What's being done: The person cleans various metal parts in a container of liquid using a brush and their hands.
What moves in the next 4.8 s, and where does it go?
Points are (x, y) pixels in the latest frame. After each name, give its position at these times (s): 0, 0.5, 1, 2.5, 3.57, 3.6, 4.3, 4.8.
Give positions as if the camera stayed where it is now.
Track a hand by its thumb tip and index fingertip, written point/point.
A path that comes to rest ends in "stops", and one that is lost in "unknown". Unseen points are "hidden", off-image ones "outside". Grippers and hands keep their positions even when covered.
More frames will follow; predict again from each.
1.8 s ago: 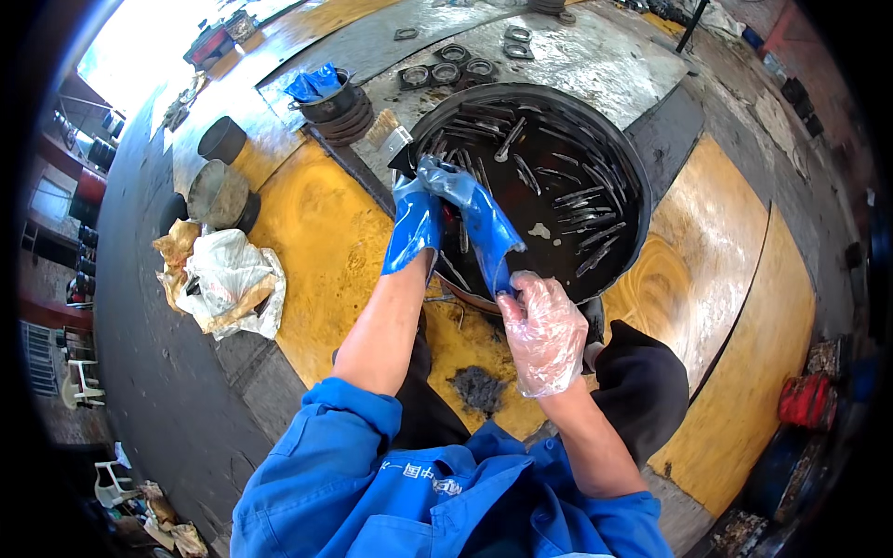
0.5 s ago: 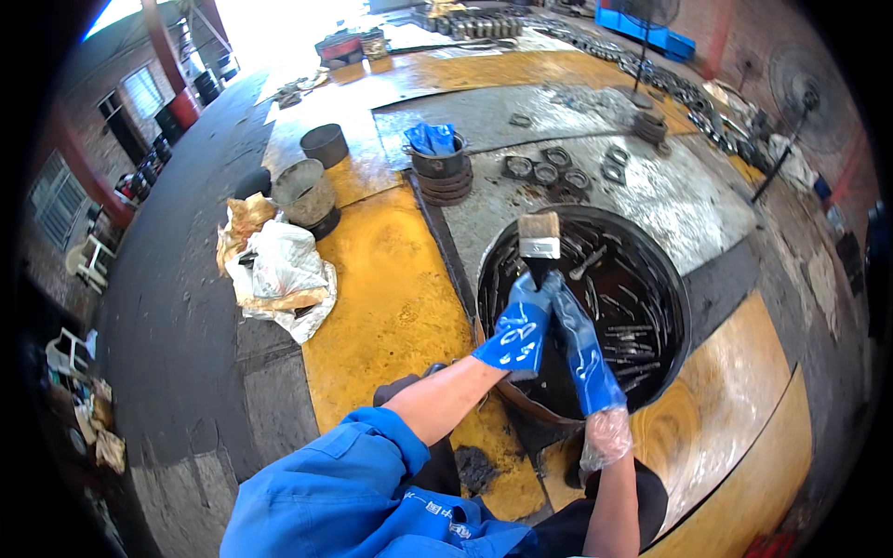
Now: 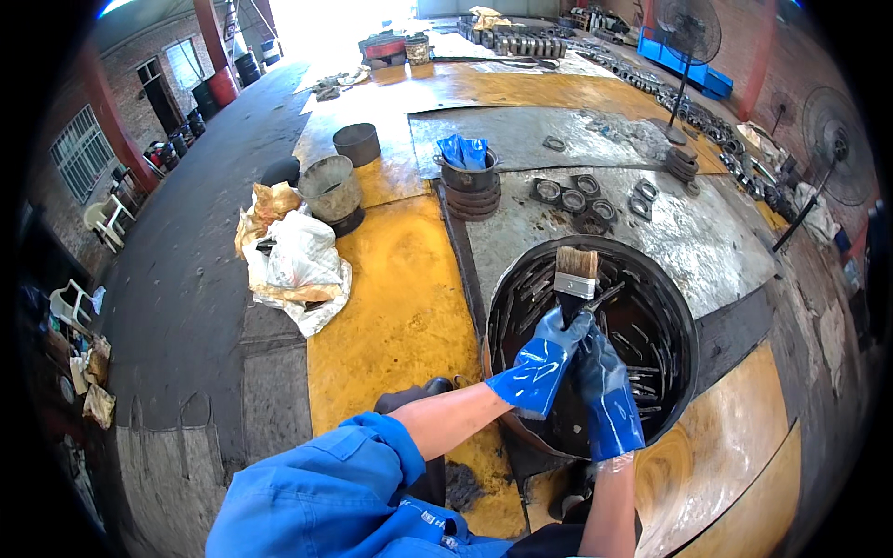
paintbrush with red-tipped handle: (573, 293) (578, 299) (600, 327) (599, 384) (646, 394) (645, 394) (630, 386) (576, 386)
square metal flange plate with round hole: hidden hidden hidden hidden hidden hidden (574, 323) (574, 350)
left hand: (589, 313)/(587, 319) (593, 322)/(597, 322) (609, 352)/(616, 350) (576, 435)/(604, 412) (610, 334)/(589, 345) (609, 335)/(587, 345) (566, 341)/(560, 342) (568, 362)/(567, 354)
right hand: (602, 371)/(595, 348) (609, 386)/(602, 369) (591, 376)/(590, 358) (583, 435)/(601, 381) (655, 388)/(660, 380) (655, 388)/(660, 381) (645, 379)/(640, 392) (575, 385)/(575, 382)

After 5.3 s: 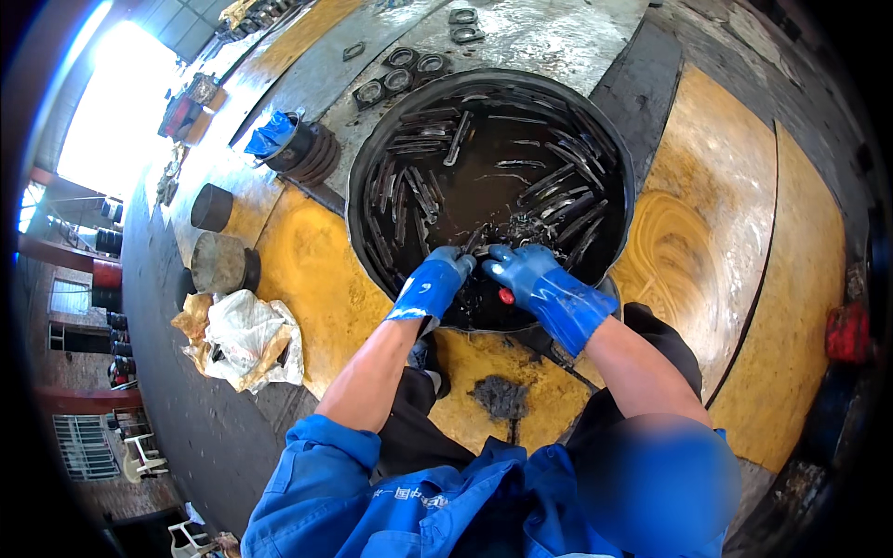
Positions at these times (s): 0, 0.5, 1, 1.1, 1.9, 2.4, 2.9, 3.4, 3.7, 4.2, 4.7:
paintbrush with red-tipped handle: (491, 269) (512, 255) (514, 258) (518, 260) (501, 282) (505, 260) (527, 249) (512, 213) (487, 193) (480, 190) (457, 229)
square metal flange plate with round hole: (470, 247) (471, 255) hidden hidden hidden (491, 255) (484, 250) (458, 205) (463, 199) (465, 195) (430, 208)
left hand: (468, 258)/(462, 263) (476, 256)/(470, 258) (456, 256)/(467, 258) (466, 260)/(473, 259) (468, 258)/(481, 259) (483, 260)/(494, 258) (489, 253)/(481, 266) (433, 217)/(450, 213) (437, 211)/(446, 208) (431, 205)/(440, 205) (411, 204)/(420, 202)
right hand: (508, 280)/(490, 267) (507, 253)/(512, 259) (513, 237)/(500, 239) (521, 238)/(507, 242) (516, 295)/(497, 282) (521, 281)/(515, 270) (531, 240)/(520, 248) (534, 203)/(522, 207) (521, 186)/(501, 185) (513, 186)/(496, 185) (479, 207)/(468, 214)

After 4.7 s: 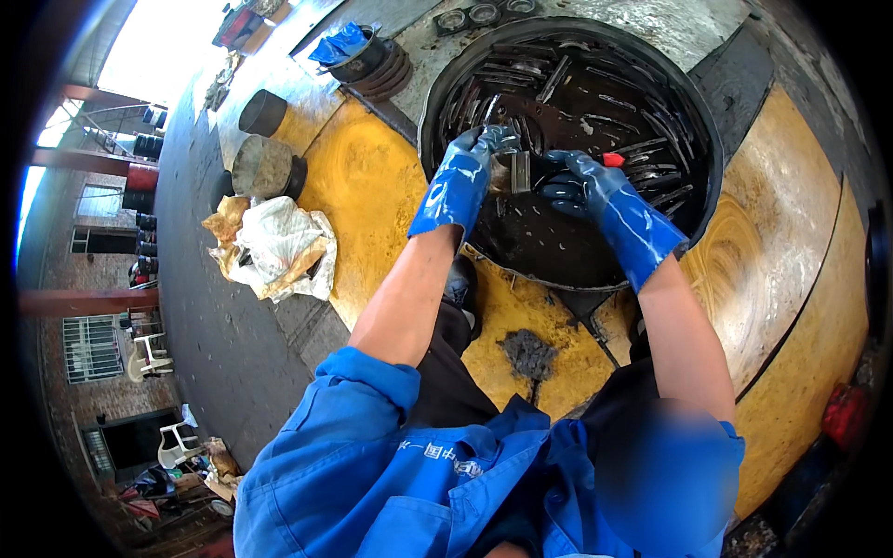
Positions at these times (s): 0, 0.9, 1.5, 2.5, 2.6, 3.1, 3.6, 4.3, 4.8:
paintbrush with red-tipped handle: (539, 170) (565, 182) (610, 149) (607, 184) (612, 187) (601, 202) (577, 219) (559, 247) (572, 208)
square metal flange plate with round hole: (513, 142) (527, 162) (541, 151) (561, 209) (559, 209) (546, 209) (534, 210) (527, 218) (537, 196)
left hand: (494, 134)/(503, 134) (506, 147)/(507, 147) (518, 128)/(531, 133) (567, 217)/(564, 220) (566, 220)/(563, 221) (547, 218)/(537, 212) (533, 193)/(542, 200) (532, 235)/(526, 217) (531, 213)/(534, 201)
right hand: (568, 153)/(552, 158) (573, 188)/(567, 161) (613, 151)/(611, 141) (608, 181)/(607, 179) (611, 184)/(608, 183) (611, 195)/(613, 206) (595, 204)/(581, 205) (579, 256)/(565, 243) (583, 234)/(564, 218)

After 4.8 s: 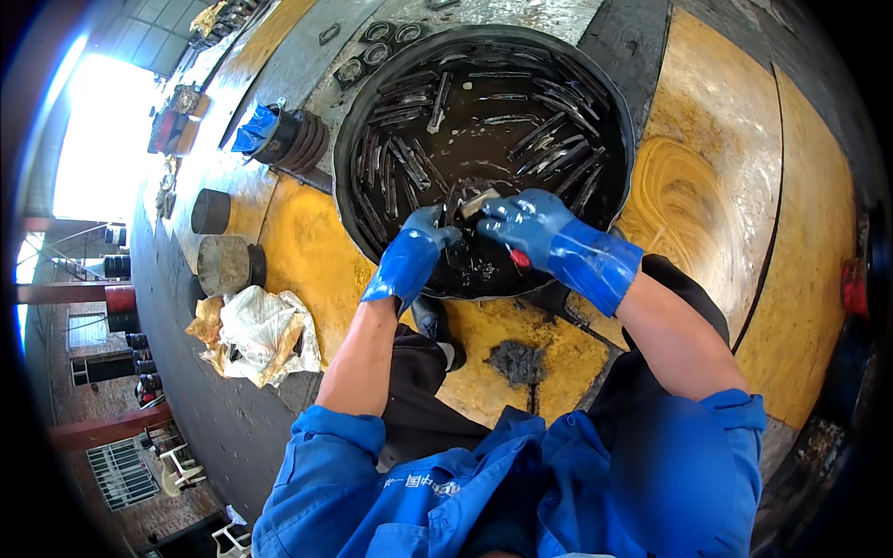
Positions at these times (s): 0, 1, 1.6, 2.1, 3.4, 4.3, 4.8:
paintbrush with red-tipped handle: (491, 218) (544, 149) (543, 137) (509, 166) (509, 176) (482, 211) (482, 206)
square metal flange plate with round hole: (459, 218) (481, 164) (507, 187) (509, 223) (462, 195) stops
left hand: (457, 236)/(459, 223) (465, 193)/(458, 171) (449, 175)/(482, 170) (479, 187)/(490, 180) (442, 187)/(451, 186) stops
right hand: (510, 238)/(486, 230) (536, 130)/(520, 129) (541, 131)/(532, 125) (518, 160)/(511, 153) (532, 158)/(519, 166) (496, 218)/(494, 204) (495, 223)/(484, 206)

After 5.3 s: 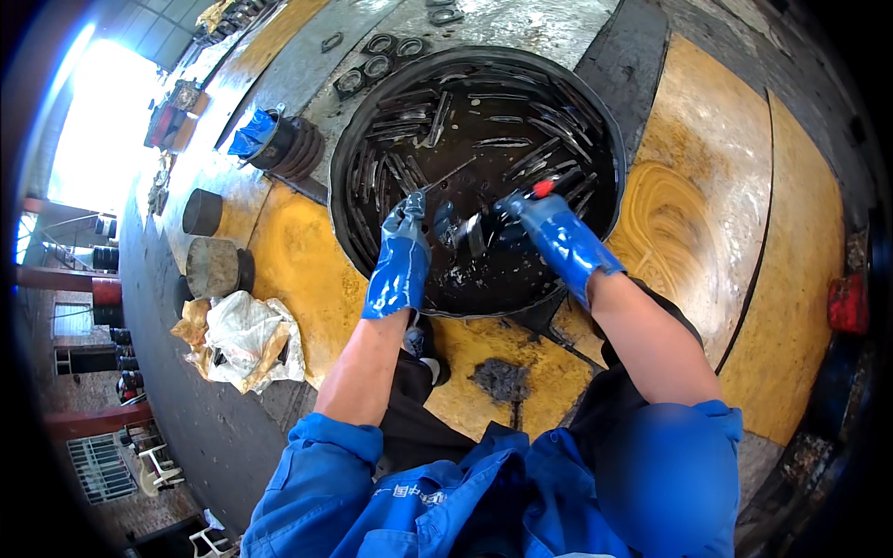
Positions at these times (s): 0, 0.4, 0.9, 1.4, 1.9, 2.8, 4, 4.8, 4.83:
paintbrush with red-tipped handle: (493, 223) (484, 214) (488, 226) (482, 182) (479, 227) (485, 162) (541, 145) (530, 171) (530, 171)
square metal flange plate with round hole: (451, 209) (456, 200) (453, 210) (445, 209) (428, 190) (453, 201) (439, 191) (484, 211) (482, 211)
left hand: (420, 194)/(432, 189) (422, 192)/(436, 188) (420, 191)/(433, 187) (387, 195)/(406, 194) (369, 179)/(394, 173) (400, 190)/(417, 184) (385, 194)/(404, 180) (462, 220)/(478, 227) (465, 225)/(478, 230)
right hand: (501, 210)/(512, 216) (504, 196)/(494, 200) (496, 225)/(491, 212) (492, 201)/(485, 184) (484, 241)/(474, 223) (491, 168)/(486, 152) (554, 140)/(551, 134) (529, 164)/(520, 163) (528, 165)/(520, 163)

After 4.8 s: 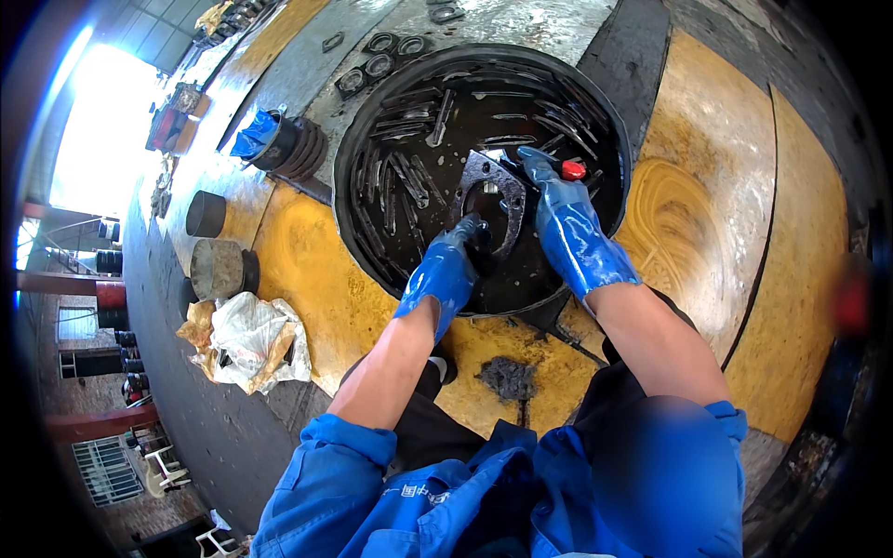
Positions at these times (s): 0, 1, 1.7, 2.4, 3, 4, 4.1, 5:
paintbrush with red-tipped handle: (536, 169) (513, 197) (550, 162) (496, 194) (562, 134) (579, 124) (579, 124) (574, 131)
square metal flange plate with round hole: (488, 209) (459, 205) (359, 32) (415, 31) stops
left hand: (471, 223)/(484, 229) (483, 224)/(493, 220) (399, 84)/(419, 78) (465, 164)/(466, 150) (517, 225)/(504, 212) (487, 156)/(472, 130) (489, 161)/(476, 134) (494, 182)/(488, 168)
right hand: (535, 163)/(526, 161) (521, 186)/(517, 179) (564, 154)/(558, 147) (492, 222)/(480, 212) (568, 116)/(561, 106) (587, 108)/(582, 99) (587, 108)/(581, 98) (581, 112)/(576, 103)

